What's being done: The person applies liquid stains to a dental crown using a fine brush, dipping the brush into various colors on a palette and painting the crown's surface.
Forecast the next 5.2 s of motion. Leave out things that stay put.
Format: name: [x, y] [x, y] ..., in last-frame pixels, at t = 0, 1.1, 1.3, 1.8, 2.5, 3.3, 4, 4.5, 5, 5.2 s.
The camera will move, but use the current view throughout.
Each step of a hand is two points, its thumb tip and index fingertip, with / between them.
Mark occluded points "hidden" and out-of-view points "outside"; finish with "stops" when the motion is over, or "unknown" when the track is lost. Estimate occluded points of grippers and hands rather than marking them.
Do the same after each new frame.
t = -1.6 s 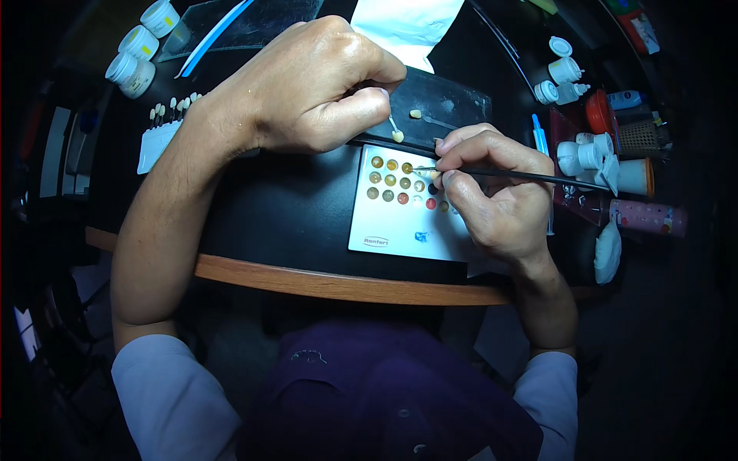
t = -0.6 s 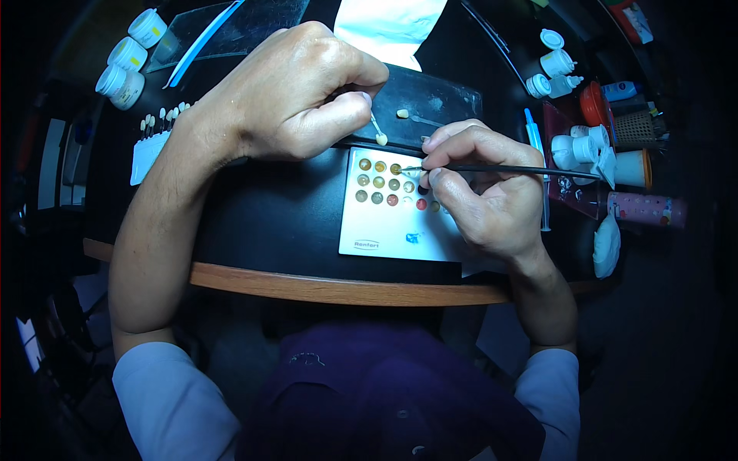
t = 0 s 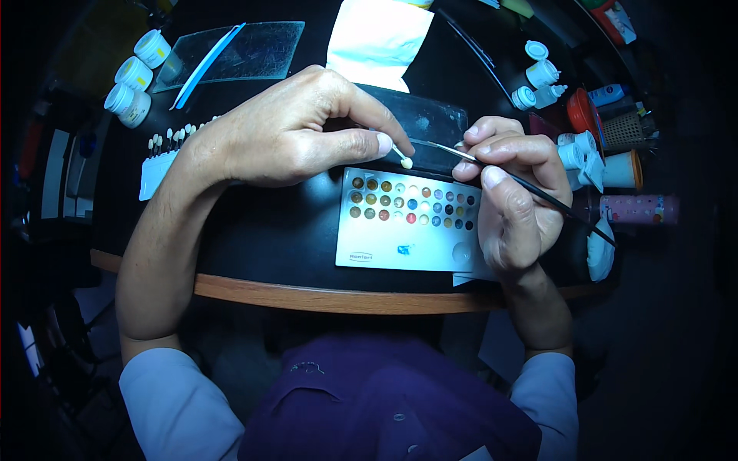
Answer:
fine black-handled brush: [519, 181] [508, 240] [502, 244] stops
ivory dental crown: [407, 163] [430, 165] [430, 166] stops
metal tweezers: [395, 150] [420, 151] stops
left hand: [381, 150]/[399, 148] [391, 147]/[432, 134] [391, 148]/[428, 135] stops
right hand: [490, 172]/[486, 151] [458, 201]/[482, 195] [452, 203]/[477, 204] [450, 201]/[475, 209] [451, 202]/[477, 208] [449, 206]/[477, 210] stops

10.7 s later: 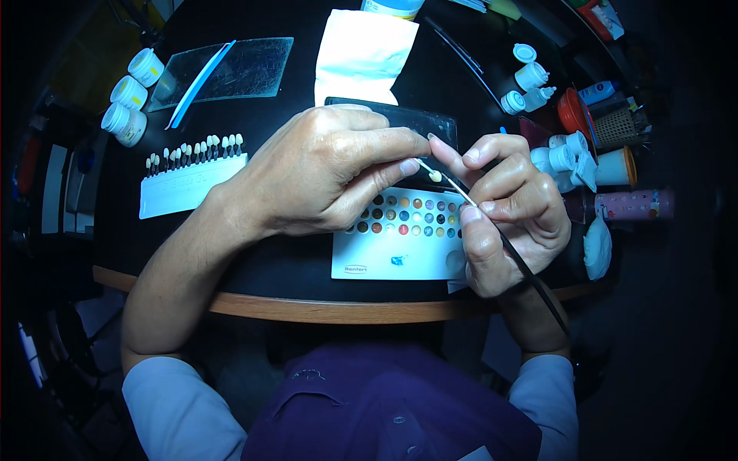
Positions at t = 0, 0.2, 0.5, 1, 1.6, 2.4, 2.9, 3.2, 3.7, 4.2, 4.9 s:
fine black-handled brush: [507, 245] [505, 254] [503, 259] [500, 258] [497, 263] [499, 264] [498, 265] [497, 265] [498, 266] [500, 265] [507, 259]
left hand: [396, 164]/[422, 147] [394, 165]/[418, 148] [399, 171]/[405, 156] [393, 167]/[418, 150] [390, 166]/[416, 150] [392, 170]/[411, 152] [392, 168]/[409, 152] [391, 169]/[408, 152] [391, 169]/[406, 150] [390, 168]/[407, 151] [401, 173]/[399, 158]
right hand: [466, 206]/[486, 208] [458, 214]/[483, 214] [454, 215]/[479, 215] [451, 218]/[475, 216] [447, 217]/[471, 220] [453, 217]/[479, 220] [448, 219]/[475, 223] [447, 220]/[473, 223] [447, 224]/[475, 227] [450, 222]/[478, 227] [457, 222]/[482, 223]

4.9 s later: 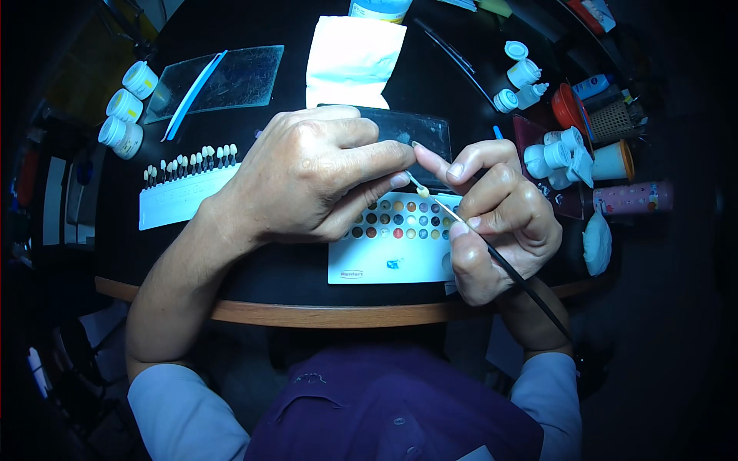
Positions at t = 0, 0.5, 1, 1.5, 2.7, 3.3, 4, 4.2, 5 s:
fine black-handled brush: [502, 260] [501, 267] [501, 270] [503, 272] [504, 274] [449, 278] [501, 268] [500, 266] [497, 272]
ivory dental crown: [422, 191] [423, 192] [421, 195] [422, 195] [422, 199] [419, 202] [416, 207] stops
metal tweezers: [412, 179] [412, 178] [410, 180] [410, 180] [411, 182] [405, 175] [401, 186] stops
left hand: [394, 177]/[391, 163] [394, 176]/[392, 161] [392, 179]/[397, 160] [392, 176]/[399, 160] [392, 179]/[393, 163] [383, 176]/[393, 155] [391, 191]/[393, 173] [389, 192]/[391, 173] [379, 191]/[373, 176]
right hand: [451, 224]/[476, 225] [449, 226]/[475, 228] [448, 228]/[474, 230] [449, 230]/[475, 234] [452, 240]/[479, 242] [404, 248]/[416, 249] [452, 238]/[480, 240] [448, 232]/[476, 235] [446, 230]/[466, 238]

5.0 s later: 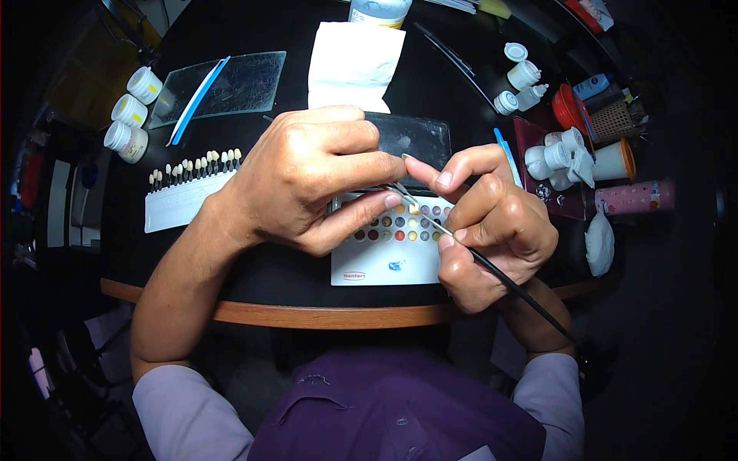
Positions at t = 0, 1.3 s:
left hand: [381, 194]/[374, 179] [378, 196]/[394, 173]

